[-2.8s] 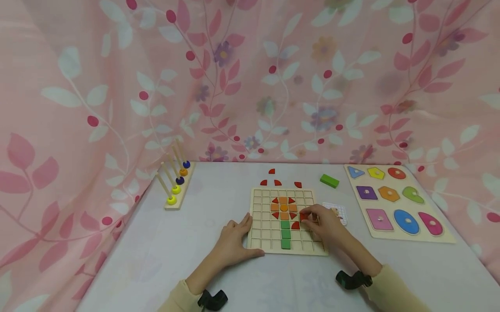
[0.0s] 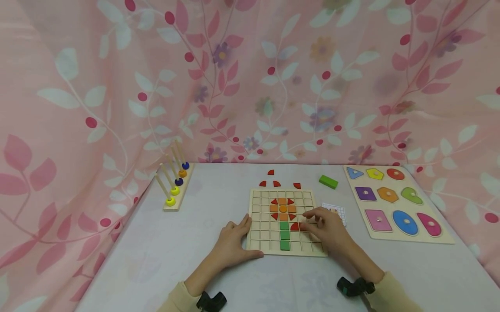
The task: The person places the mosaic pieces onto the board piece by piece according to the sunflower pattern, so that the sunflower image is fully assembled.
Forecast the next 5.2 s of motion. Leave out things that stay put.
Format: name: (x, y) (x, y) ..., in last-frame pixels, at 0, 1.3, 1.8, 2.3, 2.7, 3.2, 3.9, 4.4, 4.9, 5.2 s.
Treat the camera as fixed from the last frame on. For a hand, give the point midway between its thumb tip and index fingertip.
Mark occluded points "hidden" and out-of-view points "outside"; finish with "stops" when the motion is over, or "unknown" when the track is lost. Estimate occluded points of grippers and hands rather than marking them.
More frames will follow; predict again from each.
red quarter-circle mosaic piece: (297, 185) (297, 185) (297, 185) (296, 183) (297, 181) (297, 182) (295, 208) (297, 231) (295, 236) (295, 236)
right hand: (301, 222) (293, 180) (295, 183) (296, 184) (297, 182) (295, 183) (293, 209) (294, 234) (295, 238) (293, 239)

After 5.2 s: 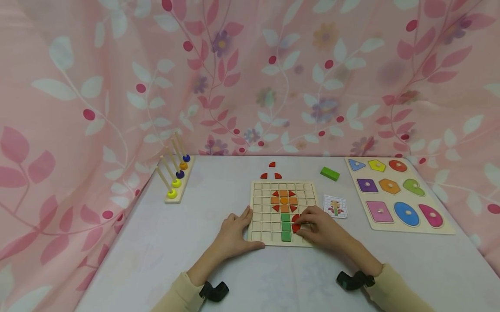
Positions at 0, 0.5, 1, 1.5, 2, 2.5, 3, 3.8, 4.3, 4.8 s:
right hand: (295, 231) (296, 228) (295, 230) (295, 225) (297, 217) (316, 226) (315, 236) stops

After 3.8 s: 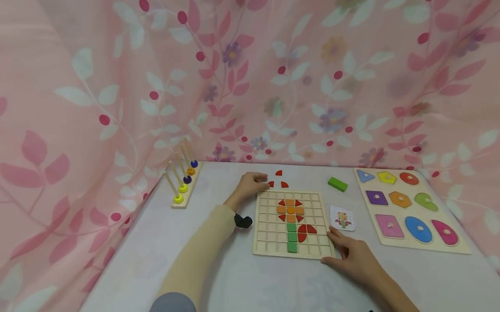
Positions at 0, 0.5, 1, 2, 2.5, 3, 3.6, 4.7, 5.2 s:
red quarter-circle mosaic piece: (271, 185) (270, 183) (271, 182) (268, 179) (268, 179) (267, 188) (283, 223) stops
left hand: (267, 181) (270, 181) (268, 181) (266, 178) (265, 179) (266, 190) (282, 225) stops

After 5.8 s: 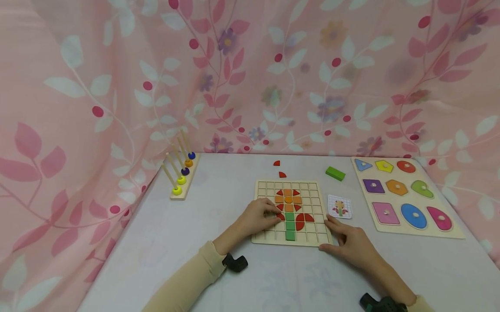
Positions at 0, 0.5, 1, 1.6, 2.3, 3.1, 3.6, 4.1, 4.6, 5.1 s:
red quarter-circle mosaic piece: (277, 164) (277, 164) (277, 164) (277, 164) (278, 164) (277, 163) (277, 165) (276, 185) (269, 215) (270, 218)
left hand: (279, 218) (279, 217) (281, 215) (270, 171) (278, 162) (279, 163) (278, 165) (278, 187) (272, 217) (272, 223)

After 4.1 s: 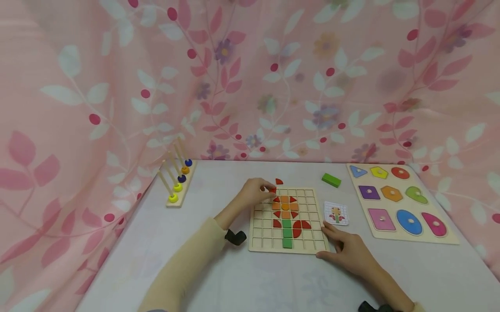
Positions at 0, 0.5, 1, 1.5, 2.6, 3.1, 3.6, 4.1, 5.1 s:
red quarter-circle mosaic piece: (273, 191) (266, 221) stops
left hand: (274, 193) (269, 224) (269, 229) (271, 226) (275, 224) (274, 223) (271, 223) (273, 199) (278, 179)

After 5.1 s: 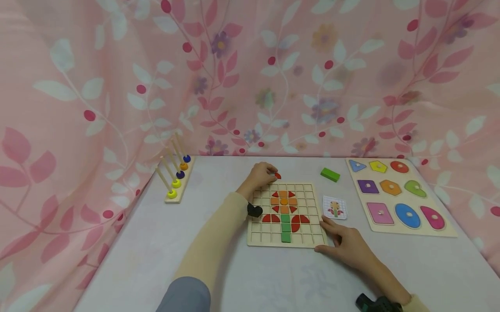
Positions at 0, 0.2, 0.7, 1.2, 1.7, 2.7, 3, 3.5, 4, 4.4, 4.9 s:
red quarter-circle mosaic piece: (278, 176) (278, 176) (276, 176) (277, 175) (280, 176) (281, 177) (281, 177) (275, 180) (274, 207) (274, 225) (277, 228)
left hand: (276, 174) (277, 174) (273, 173) (275, 176) (277, 172) (282, 177) (282, 177) (277, 182) (276, 210) (276, 228) (278, 231)

